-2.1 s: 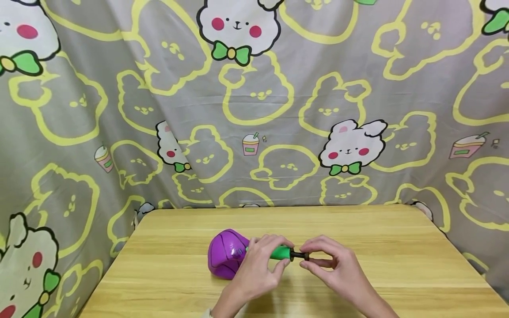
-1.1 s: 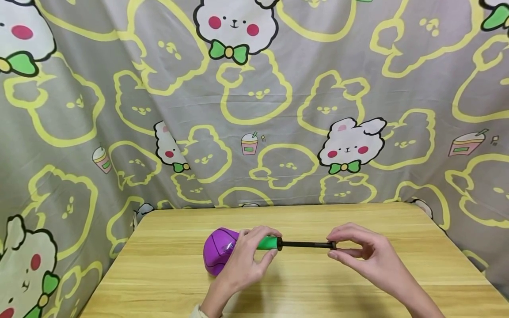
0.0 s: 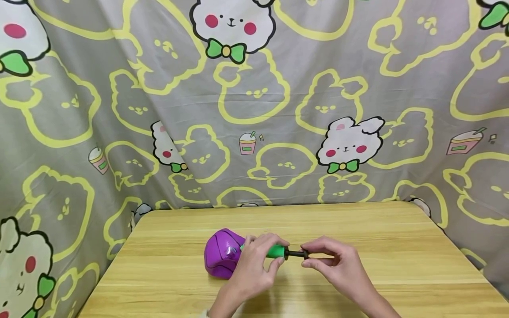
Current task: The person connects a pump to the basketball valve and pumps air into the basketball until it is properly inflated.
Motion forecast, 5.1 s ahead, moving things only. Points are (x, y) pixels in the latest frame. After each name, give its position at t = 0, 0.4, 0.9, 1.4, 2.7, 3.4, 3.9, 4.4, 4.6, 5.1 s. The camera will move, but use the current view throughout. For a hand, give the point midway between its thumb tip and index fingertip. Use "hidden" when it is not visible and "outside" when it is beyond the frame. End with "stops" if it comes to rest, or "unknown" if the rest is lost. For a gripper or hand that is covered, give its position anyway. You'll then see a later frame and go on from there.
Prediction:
green and black hand pump: (278, 252) (280, 254) (281, 253) (273, 246) (277, 252) (281, 254) (273, 247) stops
left hand: (287, 256) (290, 258) (290, 256) (281, 249) (286, 256) (290, 257) (281, 251) stops
right hand: (304, 258) (299, 260) (303, 262) (326, 255) (303, 261) (300, 262) (315, 257) (328, 253) (329, 250) (321, 253)

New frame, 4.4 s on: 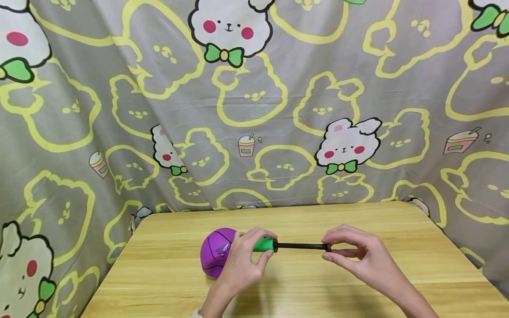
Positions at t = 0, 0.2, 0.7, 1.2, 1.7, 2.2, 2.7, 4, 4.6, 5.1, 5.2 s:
green and black hand pump: (269, 245) (269, 244) (270, 247) (277, 253) (279, 256) (276, 252) (267, 246) (269, 246) (276, 251) (280, 256) (279, 256)
left hand: (276, 248) (276, 248) (279, 250) (286, 256) (290, 260) (284, 256) (275, 250) (277, 249) (284, 255) (290, 261) (289, 260)
right hand: (326, 253) (328, 250) (319, 253) (305, 259) (299, 263) (305, 262) (318, 256) (322, 253) (309, 258) (299, 263) (298, 263)

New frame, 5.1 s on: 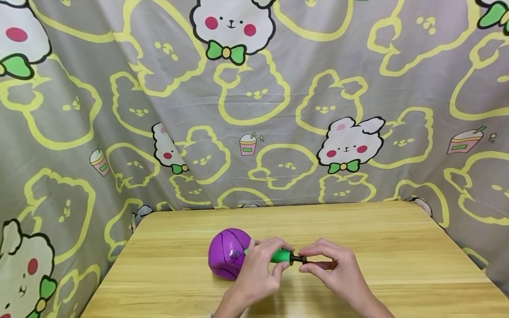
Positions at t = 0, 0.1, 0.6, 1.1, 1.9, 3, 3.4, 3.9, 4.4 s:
green and black hand pump: (282, 256) (281, 256) (280, 253) (272, 247) (272, 245) (281, 256) (281, 255) (275, 250) (271, 245)
left hand: (291, 261) (291, 260) (289, 256) (280, 250) (279, 249) (291, 261) (290, 259) (284, 254) (278, 249)
right hand: (302, 264) (301, 263) (308, 261) (322, 255) (329, 254) (302, 263) (302, 264) (315, 260) (331, 254)

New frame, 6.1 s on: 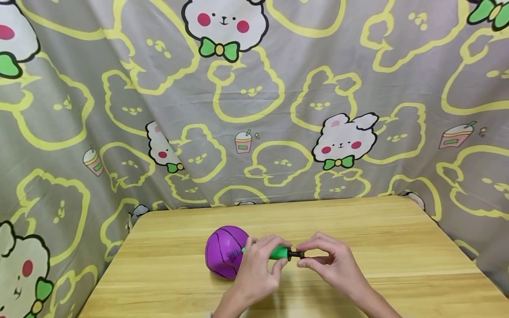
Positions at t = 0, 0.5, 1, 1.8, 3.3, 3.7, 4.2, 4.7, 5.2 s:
green and black hand pump: (280, 253) (277, 249) (265, 241) (265, 240) (279, 252) (280, 252) (273, 246) (266, 242) (267, 243)
left hand: (290, 257) (286, 253) (273, 244) (273, 243) (289, 257) (289, 255) (281, 250) (274, 245) (275, 247)
right hand: (300, 258) (302, 258) (319, 247) (321, 246) (299, 257) (299, 258) (313, 254) (326, 249) (324, 249)

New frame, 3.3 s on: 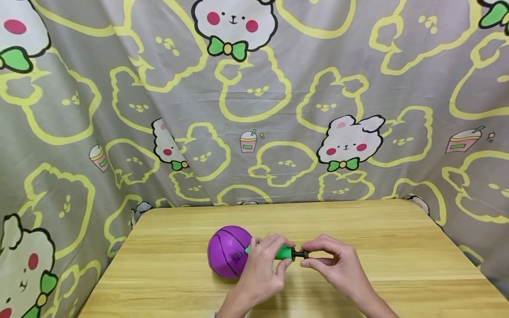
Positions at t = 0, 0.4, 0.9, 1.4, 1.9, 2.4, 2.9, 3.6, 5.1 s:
green and black hand pump: (284, 253) (285, 253) (277, 247) (271, 242) (272, 243) (278, 247) (281, 250) (285, 254) (270, 241)
left hand: (293, 257) (294, 256) (285, 250) (278, 246) (280, 247) (286, 252) (290, 256) (293, 259) (277, 246)
right hand: (304, 258) (304, 259) (318, 255) (331, 250) (330, 250) (323, 255) (312, 258) (303, 262) (329, 250)

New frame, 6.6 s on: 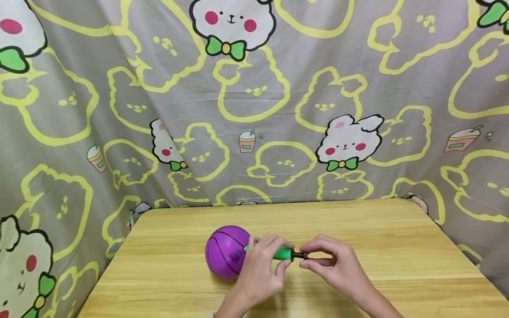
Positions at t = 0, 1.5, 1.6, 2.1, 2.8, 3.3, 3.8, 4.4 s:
green and black hand pump: (283, 254) (271, 243) (272, 243) (279, 249) (285, 256) (280, 250) (272, 244) (270, 243)
left hand: (293, 258) (279, 247) (280, 247) (287, 253) (296, 260) (289, 255) (280, 248) (277, 246)
right hand: (302, 260) (331, 249) (330, 249) (319, 254) (303, 261) (308, 260) (320, 255) (330, 252)

